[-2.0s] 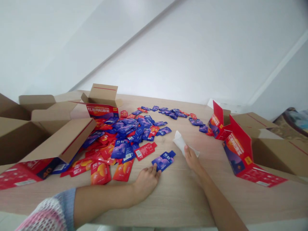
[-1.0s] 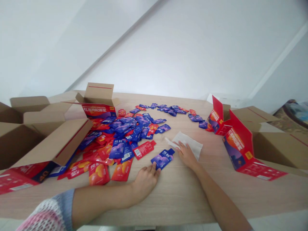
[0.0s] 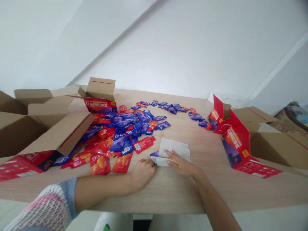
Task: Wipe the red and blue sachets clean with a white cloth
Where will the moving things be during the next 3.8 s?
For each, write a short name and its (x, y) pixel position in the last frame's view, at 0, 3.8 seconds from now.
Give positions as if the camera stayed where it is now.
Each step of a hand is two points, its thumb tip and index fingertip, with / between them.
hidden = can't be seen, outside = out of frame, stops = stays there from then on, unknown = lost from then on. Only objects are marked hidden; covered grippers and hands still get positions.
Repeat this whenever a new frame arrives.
left hand: (152, 170)/(155, 169) (150, 156)/(151, 148)
right hand: (166, 163)/(160, 158) (161, 158)/(155, 151)

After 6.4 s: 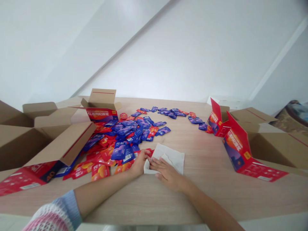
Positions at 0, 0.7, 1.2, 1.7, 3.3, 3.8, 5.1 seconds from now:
white cloth: (167, 160) (180, 148) (167, 158) hidden (193, 152) (197, 152) (185, 157)
blue sachet: hidden (161, 160) (159, 160) (158, 160) hidden (141, 149) (140, 147)
left hand: (152, 161)/(150, 155) (154, 162)/(157, 160) (153, 162)/(156, 160) (155, 159)/(156, 157) unknown
right hand: (157, 174)/(149, 167) (174, 151)/(169, 149) (157, 175)/(149, 166) unknown

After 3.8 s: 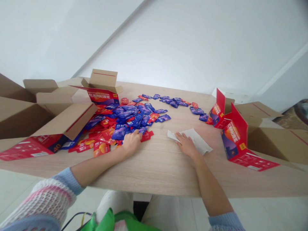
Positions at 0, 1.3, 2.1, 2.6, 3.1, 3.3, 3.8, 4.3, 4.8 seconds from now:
white cloth: (193, 140) (181, 144) stops
bunch of red and blue sachets: (201, 114) (201, 114) (198, 112) (197, 111) (182, 119) (184, 126) stops
blue sachet: (163, 118) (163, 118) (163, 118) (163, 118) (163, 118) (163, 118) (152, 123) hidden hidden
left hand: (139, 137)/(140, 139) (150, 152)/(153, 155) (148, 145)/(150, 148) (148, 140)/(151, 142) (149, 142)/(151, 144) (151, 143)/(154, 139) (157, 133)/(160, 128) (153, 127)/(153, 123) (165, 113)/(165, 109)
right hand: (177, 141)/(175, 134) (185, 125)/(185, 122) unknown

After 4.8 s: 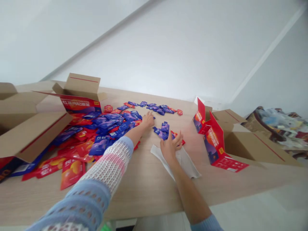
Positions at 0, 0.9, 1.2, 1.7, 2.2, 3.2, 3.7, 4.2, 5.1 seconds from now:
white cloth: (179, 162) (179, 162) (179, 162) (179, 162) (179, 162) (185, 150) (142, 167) (149, 144) (151, 152)
blue sachet: (161, 133) (161, 133) (161, 133) (161, 133) (161, 133) (155, 150) (153, 167) (154, 155) (153, 148)
blue sachet: (151, 118) (144, 134) (146, 135) (139, 135) (139, 135) hidden hidden hidden hidden
left hand: (152, 122)/(152, 119) (146, 122)/(142, 120) (149, 133)/(149, 127) (139, 130)/(145, 122) (144, 125)/(146, 123) (146, 159)/(157, 143) (147, 174)/(153, 146) (152, 162)/(147, 134) (149, 162)/(151, 157)
right hand: (164, 141)/(171, 133) (165, 143)/(172, 136) (169, 142)/(175, 136) (170, 142)/(178, 136) unknown

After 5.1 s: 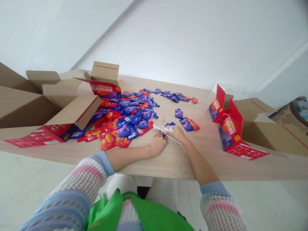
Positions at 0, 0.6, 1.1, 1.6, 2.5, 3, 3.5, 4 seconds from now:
white cloth: (166, 130) (174, 130) (169, 129) (173, 126) (172, 126) (172, 125) (172, 124) (166, 129)
right hand: (165, 133)/(164, 128) (172, 131)/(173, 128) (168, 128)/(169, 125) (172, 126)/(176, 124) (172, 126)/(174, 125) (172, 127)/(174, 124) (173, 126)/(175, 124) (166, 129)/(169, 126)

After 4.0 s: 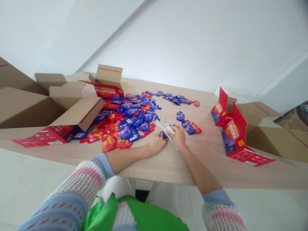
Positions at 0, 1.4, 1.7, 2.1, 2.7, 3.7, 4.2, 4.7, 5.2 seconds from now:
white cloth: (167, 131) (173, 122) (164, 131) (178, 128) (165, 129) (166, 131) (173, 125) (176, 124) (177, 131)
blue sachet: (166, 133) (168, 131) (167, 132) (168, 131) (164, 134) (165, 134) (166, 130) (167, 129) (168, 126)
left hand: (162, 141)/(166, 138) (163, 140)/(165, 139) (162, 141)/(165, 138) (163, 141)/(166, 139) (163, 140)/(166, 138) (161, 140)/(165, 137) (162, 140)/(166, 137) (161, 138)/(163, 136) (165, 131)/(161, 131)
right hand: (168, 131)/(170, 128) (175, 126)/(176, 121) (167, 131)/(167, 128) (180, 127)/(182, 125) (167, 129)/(168, 127) (166, 132)/(171, 128) (173, 128)/(177, 124) (175, 128)/(176, 126) (178, 129)/(178, 126)

